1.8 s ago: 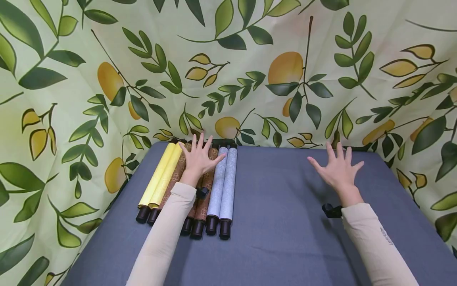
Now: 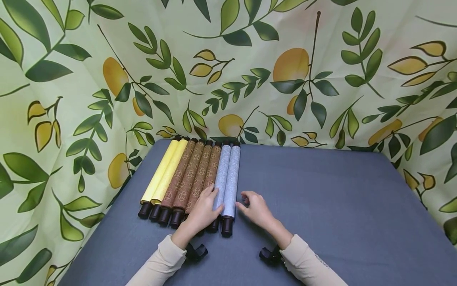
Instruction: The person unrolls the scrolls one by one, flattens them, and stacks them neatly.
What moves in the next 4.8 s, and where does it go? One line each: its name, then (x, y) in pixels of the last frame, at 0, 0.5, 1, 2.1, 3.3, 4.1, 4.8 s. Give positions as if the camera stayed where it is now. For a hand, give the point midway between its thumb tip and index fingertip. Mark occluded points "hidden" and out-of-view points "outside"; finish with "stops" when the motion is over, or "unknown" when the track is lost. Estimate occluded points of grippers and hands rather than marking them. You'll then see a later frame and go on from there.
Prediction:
light blue patterned scroll: (227, 184) (227, 183) (229, 183) (256, 185) (255, 186) (267, 188) (269, 189)
left hand: (222, 199) (222, 201) (228, 202) (254, 203) (246, 203) (261, 206) (260, 207)
right hand: (241, 200) (233, 200) (236, 200) (268, 205) (267, 205) (281, 207) (288, 207)

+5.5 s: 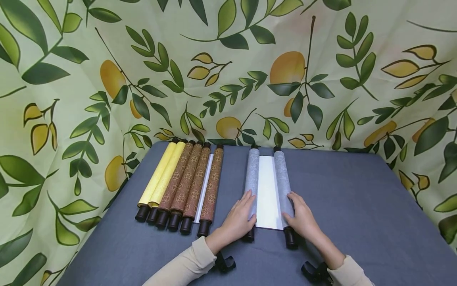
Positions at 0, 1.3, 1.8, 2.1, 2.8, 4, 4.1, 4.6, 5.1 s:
left hand: (257, 207) (249, 205) (247, 204) (246, 205) (244, 204) (237, 202) stops
right hand: (290, 205) (293, 209) (295, 209) (296, 209) (297, 207) (306, 205) stops

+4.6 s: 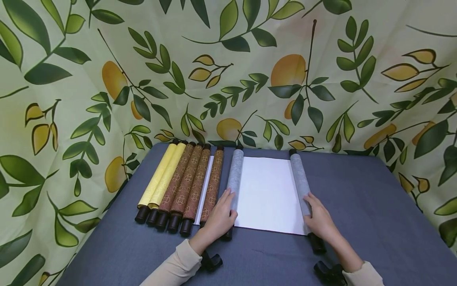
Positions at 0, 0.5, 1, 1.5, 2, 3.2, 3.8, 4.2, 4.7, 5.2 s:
light blue patterned scroll: (268, 191) (267, 192) (268, 192) (269, 192) (269, 191) (272, 192) (273, 193) (274, 193) stops
right hand: (309, 208) (309, 207) (315, 207) (317, 207) (317, 207) (328, 208) (328, 208) (334, 209) (338, 208) (342, 208)

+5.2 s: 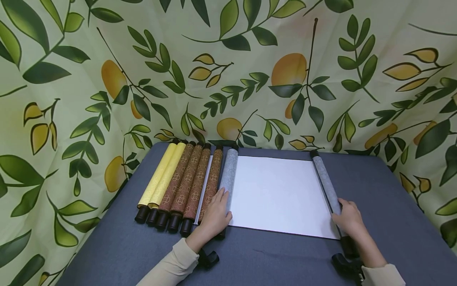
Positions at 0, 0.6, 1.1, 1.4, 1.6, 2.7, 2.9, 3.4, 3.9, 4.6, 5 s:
light blue patterned scroll: (278, 192) (279, 193) (280, 193) (280, 193) (281, 193) (283, 193) (284, 193) (286, 194) (295, 195) stops
right hand: (343, 208) (343, 205) (347, 206) (347, 207) (349, 208) (355, 205) (356, 206) (360, 207) (374, 209) (378, 209) (381, 209)

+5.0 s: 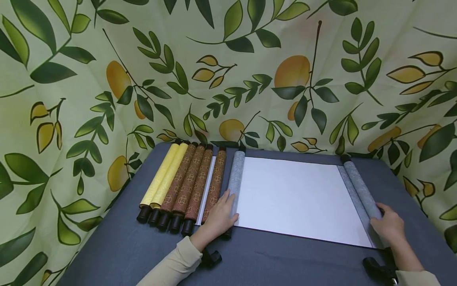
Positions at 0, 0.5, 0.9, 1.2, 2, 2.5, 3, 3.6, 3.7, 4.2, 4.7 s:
light blue patterned scroll: (298, 197) (299, 197) (300, 197) (300, 197) (300, 197) (302, 198) (304, 198) stops
left hand: (238, 206) (237, 205) (237, 204) (237, 203) (235, 203) (235, 205) (234, 204) (235, 204) (235, 204) (236, 204) (231, 197)
right hand: (385, 213) (390, 214) (394, 214) (395, 214) (399, 213) (403, 216) (408, 217) (411, 218) (411, 218) (409, 217) (387, 210)

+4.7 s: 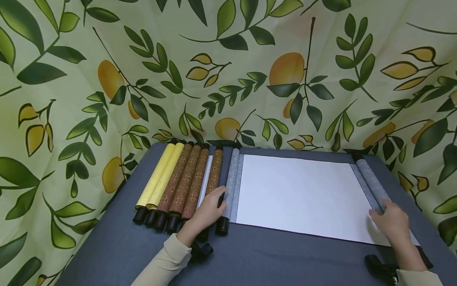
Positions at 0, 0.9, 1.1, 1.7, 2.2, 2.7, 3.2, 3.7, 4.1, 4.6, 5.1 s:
brown patterned scroll: (204, 187) (204, 187) (204, 187) (203, 189) (204, 188) (205, 188) (206, 187) (209, 184) (215, 176) (237, 162) (262, 150)
left hand: (227, 196) (200, 189) (198, 189) (197, 192) (200, 191) (198, 187) (201, 189) (201, 191) (208, 189) (230, 178) (259, 171)
right hand: (382, 206) (261, 204) (239, 207) (210, 205) (209, 209) (207, 206) (210, 199) (217, 196) (226, 193) (247, 185) (274, 179)

